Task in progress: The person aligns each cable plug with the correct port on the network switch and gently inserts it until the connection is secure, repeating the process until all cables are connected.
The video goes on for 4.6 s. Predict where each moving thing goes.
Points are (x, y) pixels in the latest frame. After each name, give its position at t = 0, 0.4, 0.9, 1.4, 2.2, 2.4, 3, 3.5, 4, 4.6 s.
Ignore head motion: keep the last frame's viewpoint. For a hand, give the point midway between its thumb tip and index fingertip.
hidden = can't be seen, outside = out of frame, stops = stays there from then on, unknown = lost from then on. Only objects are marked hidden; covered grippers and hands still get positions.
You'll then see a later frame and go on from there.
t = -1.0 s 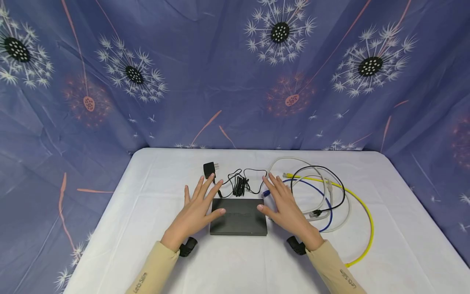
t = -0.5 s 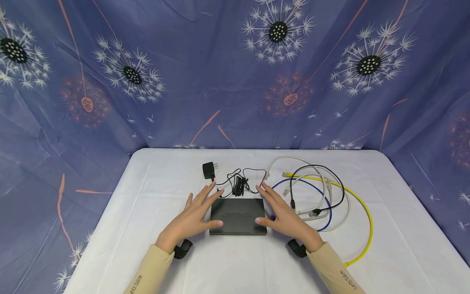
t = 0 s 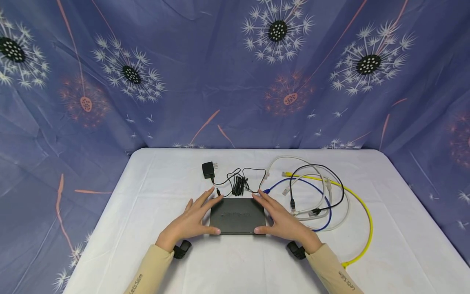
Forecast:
dark gray network switch: (238, 216) (238, 216) (238, 216) (237, 216) (241, 208) (242, 207) (241, 200) (239, 198) (239, 194) (235, 189)
left hand: (225, 214) (226, 216) (226, 219) (225, 217) (227, 209) (227, 207) (227, 198) (226, 192) (224, 189) (227, 188)
right hand: (258, 213) (258, 216) (259, 218) (258, 218) (264, 210) (265, 210) (266, 207) (266, 206) (264, 203) (259, 200)

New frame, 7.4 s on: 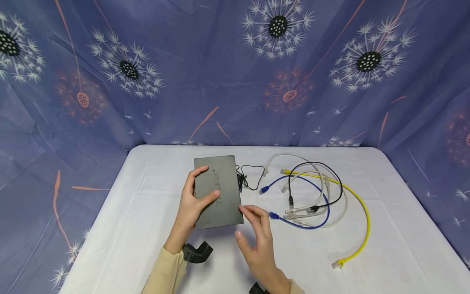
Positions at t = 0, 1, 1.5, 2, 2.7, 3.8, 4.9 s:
dark gray network switch: (219, 192) (205, 193) (202, 195) (199, 196) (195, 198) (195, 201) (200, 201)
left hand: (217, 179) (205, 181) (202, 182) (199, 183) (194, 185) (195, 188) (200, 188)
right hand: (243, 220) (256, 187) (242, 188) (236, 189) (236, 188) (236, 188) (249, 184)

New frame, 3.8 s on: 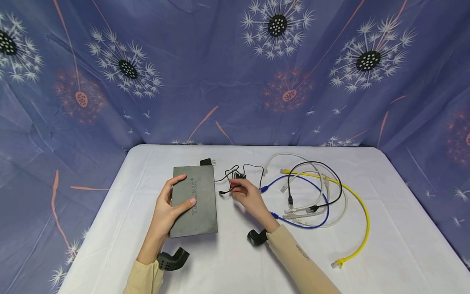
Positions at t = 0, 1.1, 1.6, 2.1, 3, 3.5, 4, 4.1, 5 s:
dark gray network switch: (194, 201) (199, 201) (203, 201) (209, 201) (215, 207) (217, 209) (219, 211) (219, 211) (224, 213)
left hand: (194, 188) (200, 188) (204, 188) (210, 188) (217, 193) (219, 193) (222, 194) (222, 195) (228, 197)
right hand: (236, 188) (248, 184) (253, 183) (259, 183) stops

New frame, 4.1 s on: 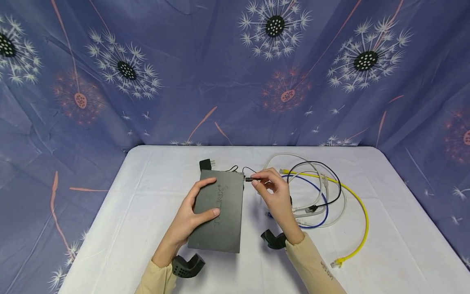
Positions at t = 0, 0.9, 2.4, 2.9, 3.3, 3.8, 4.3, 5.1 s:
right hand: (256, 180) (258, 180) (257, 181) (269, 181) (277, 185) (278, 198) (279, 211) (279, 218)

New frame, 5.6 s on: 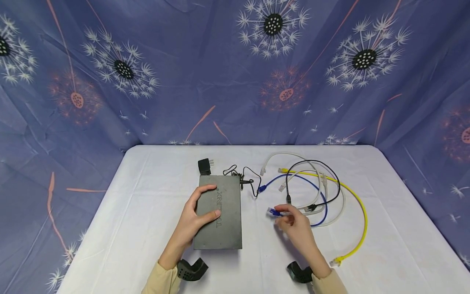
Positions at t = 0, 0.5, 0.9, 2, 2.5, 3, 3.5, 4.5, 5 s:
dark gray network switch: (218, 212) (219, 212) (219, 212) (223, 213) (224, 215) (225, 215) (226, 216) stops
blue ethernet cable: (324, 198) (322, 197) (320, 196) (316, 205) (315, 201) stops
left hand: (222, 199) (223, 200) (223, 200) (227, 200) (229, 200) (230, 200) (230, 202) (232, 201) (234, 202)
right hand: (281, 216) (285, 206) (285, 203) (277, 189) (266, 192) (262, 194) stops

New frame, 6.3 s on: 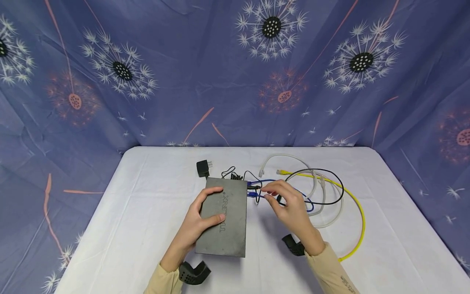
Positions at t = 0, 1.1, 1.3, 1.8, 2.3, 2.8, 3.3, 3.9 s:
blue ethernet cable: (311, 203) (299, 214) stops
right hand: (267, 194) (296, 194) (298, 195) (301, 198) stops

